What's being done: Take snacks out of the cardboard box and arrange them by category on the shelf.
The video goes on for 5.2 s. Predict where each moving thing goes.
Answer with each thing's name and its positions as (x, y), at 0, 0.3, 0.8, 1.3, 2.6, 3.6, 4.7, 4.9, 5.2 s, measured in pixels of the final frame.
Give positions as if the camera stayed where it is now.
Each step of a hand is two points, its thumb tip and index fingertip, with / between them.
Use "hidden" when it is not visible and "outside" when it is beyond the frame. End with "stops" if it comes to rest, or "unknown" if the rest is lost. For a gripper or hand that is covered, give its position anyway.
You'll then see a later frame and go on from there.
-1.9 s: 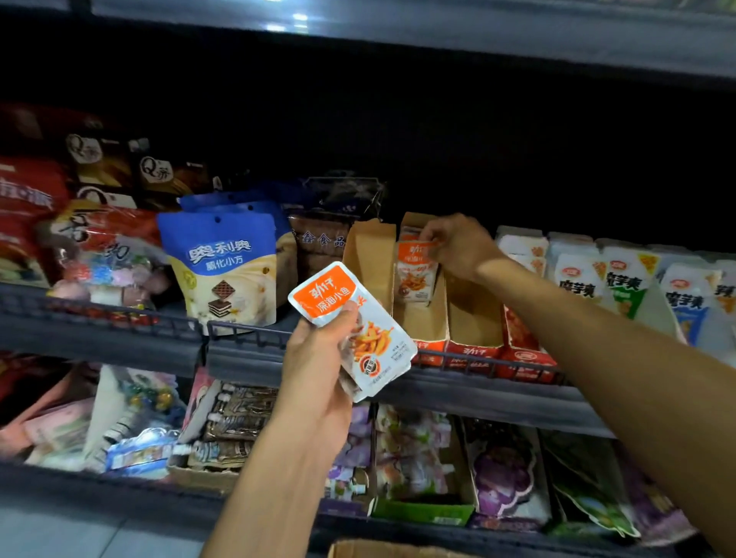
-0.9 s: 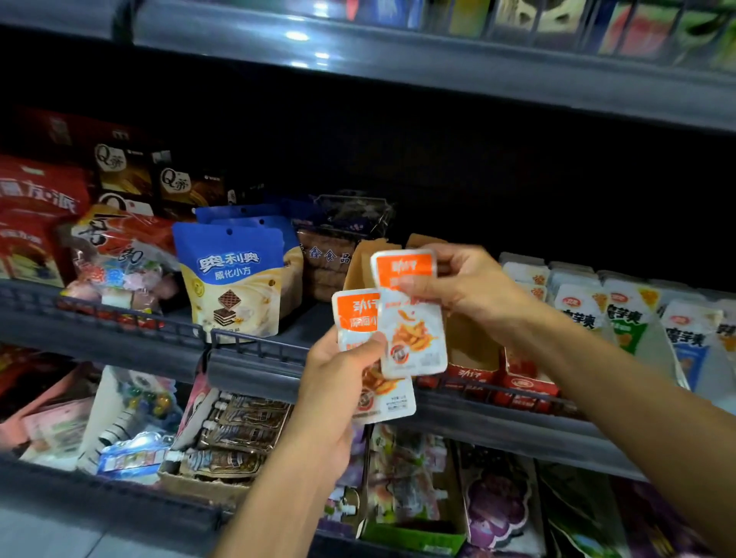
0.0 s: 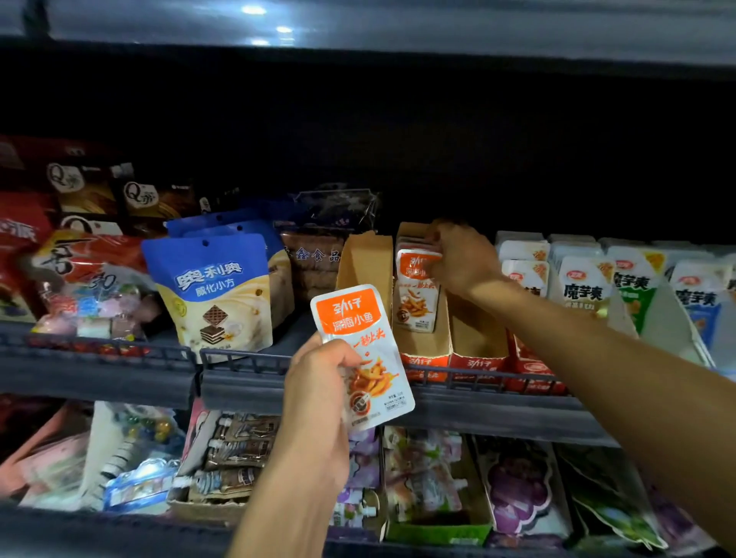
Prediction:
orange and white fish snack packet: (417, 290) (418, 298) (420, 314) hidden hidden hidden hidden hidden hidden
orange and white fish snack packet: (362, 356) (402, 344) (429, 266) (415, 287) (421, 315) stops
blue konjac snack packet: hidden (419, 356) (477, 330) (462, 321) hidden hidden hidden hidden outside
left hand: (366, 359)/(373, 334) (400, 352)/(398, 315) (429, 392)/(408, 327) (423, 393)/(410, 330) (440, 553)/(421, 466) outside outside outside outside
right hand: (422, 255)/(425, 239) (395, 315)/(383, 306) (435, 250)/(435, 232) (433, 266)/(428, 244) outside/(511, 537) outside outside outside outside

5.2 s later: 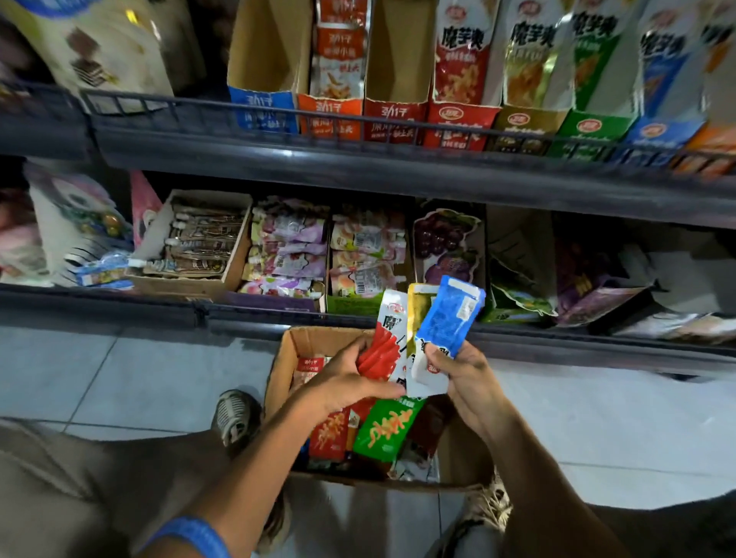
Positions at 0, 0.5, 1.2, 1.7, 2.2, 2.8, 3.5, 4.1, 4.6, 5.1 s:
blue konjac snack packet: (444, 330) (460, 328) (396, 376) (413, 339) (518, 188) outside outside stops
yellow konjac snack packet: (419, 334) (429, 338) (371, 346) (378, 311) (471, 125) (496, 6) (483, 12) (500, 32) outside (541, 40)
green konjac snack packet: (389, 420) (364, 385) hidden hidden hidden (511, 117) (500, 114) (444, 109) (423, 85) (429, 98)
left hand: (406, 393)/(390, 355) (369, 369)/(355, 348) (378, 363)/(372, 342) (383, 336)/(372, 313) (463, 188)/(441, 140) (492, 74)/(468, 47) (481, 82)/(460, 54) (473, 77)/(453, 62) (452, 85)/(427, 56) (454, 98)/(428, 64)
right hand: (423, 350)/(416, 336) (438, 346)/(440, 329) (400, 355)/(408, 307) (419, 324)/(421, 319) (532, 161)/(546, 168) outside (706, 38)/outside (500, 47)/(496, 62) outside (546, 51)/(567, 48)

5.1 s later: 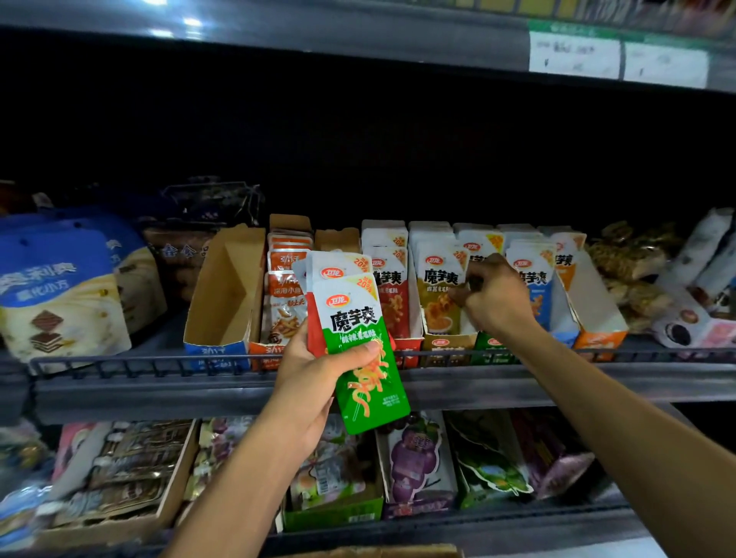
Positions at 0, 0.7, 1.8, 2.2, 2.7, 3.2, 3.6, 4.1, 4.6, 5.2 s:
green konjac snack packet: (361, 353) (373, 358) (487, 272) (481, 278) (474, 272) stops
red konjac snack packet: hidden hidden (369, 318) (369, 319) (379, 327) (417, 234) (379, 285) stops
red konjac snack packet: hidden hidden (326, 302) (329, 302) (334, 307) (290, 310) (286, 310) (293, 315) (303, 316) (342, 328)
left hand: (381, 357)/(358, 321) (387, 361)/(361, 316) (364, 329)/(349, 304) (364, 331)/(352, 306) (375, 335)/(353, 306) (311, 312)/(300, 290) (302, 314)/(291, 289) (313, 322)/(302, 299) (322, 323)/(309, 295) (355, 337)/(328, 304)
right hand: (448, 287)/(463, 285) (366, 334)/(384, 324) (529, 240)/(522, 245) (501, 256)/(508, 254) (382, 306)/(390, 292) (438, 222)/(440, 220) (394, 271)/(402, 258) (359, 365)/(389, 352) (349, 368)/(378, 337) (341, 307)/(350, 285)

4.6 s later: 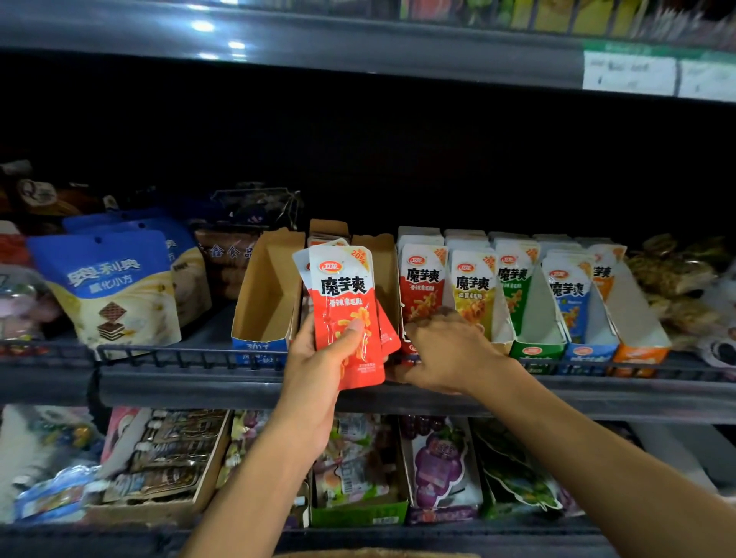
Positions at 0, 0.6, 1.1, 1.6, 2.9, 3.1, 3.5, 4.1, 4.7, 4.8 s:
red konjac snack packet: (346, 316) (384, 330) (439, 262) (426, 293) hidden hidden hidden hidden hidden hidden
red konjac snack packet: hidden (350, 302) (357, 311) (343, 310) (426, 294) (426, 294) hidden hidden hidden hidden
red konjac snack packet: hidden hidden (347, 291) (339, 295) (339, 298) (345, 299) (391, 308) (425, 291) (422, 285) (422, 285)
left hand: (364, 324)/(352, 297) (397, 339)/(371, 307) (358, 316)/(354, 292) (346, 313)/(346, 290) (336, 307)/(335, 287) (342, 308)/(342, 288) (383, 323)/(388, 313) (377, 371)/(359, 320) (375, 425)/(328, 357) (363, 477)/(314, 410)
right hand: (385, 369)/(412, 340) (383, 309)/(390, 289) (461, 235)/(464, 231) (438, 273)/(435, 273) (437, 283)/(448, 291) (437, 283)/(459, 282) (408, 285)/(407, 285) (441, 286)/(443, 283) (422, 416)/(477, 338) (418, 480)/(473, 399)

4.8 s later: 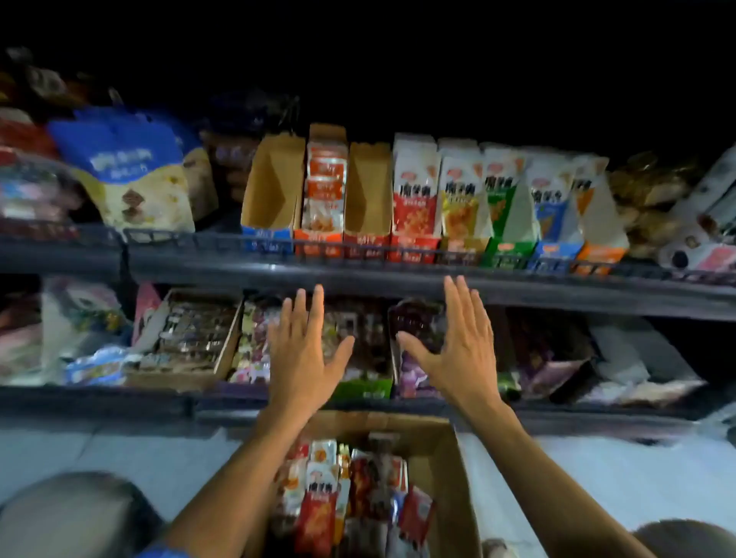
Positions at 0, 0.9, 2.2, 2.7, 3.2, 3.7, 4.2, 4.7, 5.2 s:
blue konjac snack packet: hidden hidden (383, 432) (405, 297) (490, 225) (565, 179) (549, 200) stops
blue konjac snack packet: hidden hidden hidden hidden (445, 238) (422, 227) (428, 234) (436, 245) (434, 234)
blue konjac snack packet: hidden hidden hidden hidden (428, 276) (412, 263) (414, 270) (419, 280) (414, 272)
blue konjac snack packet: hidden hidden hidden hidden (405, 232) (379, 225) (385, 230) (390, 239) (386, 232)
left hand: (355, 335)/(315, 284) (318, 518)/(302, 484) (409, 425)/(403, 406) (411, 298)/(414, 286) (443, 259)/(452, 248) (424, 245)/(426, 231) (429, 253)/(427, 242) (432, 261)/(431, 248) (434, 253)/(433, 242)
right hand: (399, 334)/(449, 279) (341, 547)/(349, 517) (403, 386)/(407, 374) (407, 313)/(418, 296) (490, 239)/(489, 237) (572, 196)/(587, 190) (550, 209)/(561, 216) (522, 226)/(545, 265) (525, 206)/(524, 218)

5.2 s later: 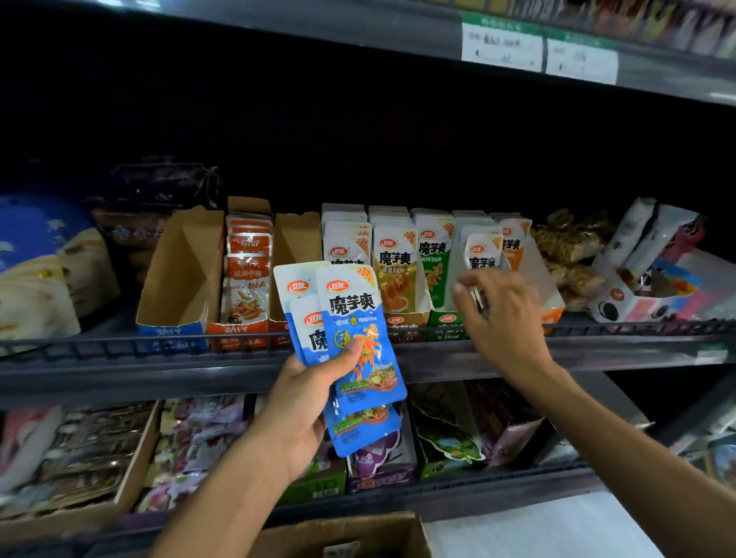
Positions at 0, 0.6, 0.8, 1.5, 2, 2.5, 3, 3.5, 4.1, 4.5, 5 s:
blue konjac snack packet: (360, 337) (515, 229) (510, 240) (488, 270) (485, 271) hidden hidden hidden hidden hidden hidden
blue konjac snack packet: (342, 382) (345, 360) (352, 362) (356, 362) (368, 355) (503, 233) (489, 270) (489, 272) hidden hidden hidden
blue konjac snack packet: (309, 328) (310, 323) (317, 324) (322, 322) (323, 318) (340, 324) (347, 330) (369, 325) (513, 246) (489, 273) (491, 292)
left hand: (365, 351)/(366, 332) (350, 345)/(360, 322) (357, 346)/(364, 320) (363, 350)/(369, 320) (375, 346)/(376, 329) (352, 353)/(361, 336) (355, 364)/(360, 344) (381, 363)/(376, 325) (336, 361)/(314, 298) (337, 363)/(317, 300) (287, 478)/(260, 419)
right hand: (459, 283)/(461, 291) (520, 236)/(518, 229) (515, 254)/(513, 240) (501, 279)/(514, 273) (412, 300)/(417, 302) (523, 234)/(517, 232) (498, 264)/(514, 258) (415, 306)/(412, 303) (520, 254)/(522, 249) (493, 277)/(513, 256) (394, 473)/(428, 435)

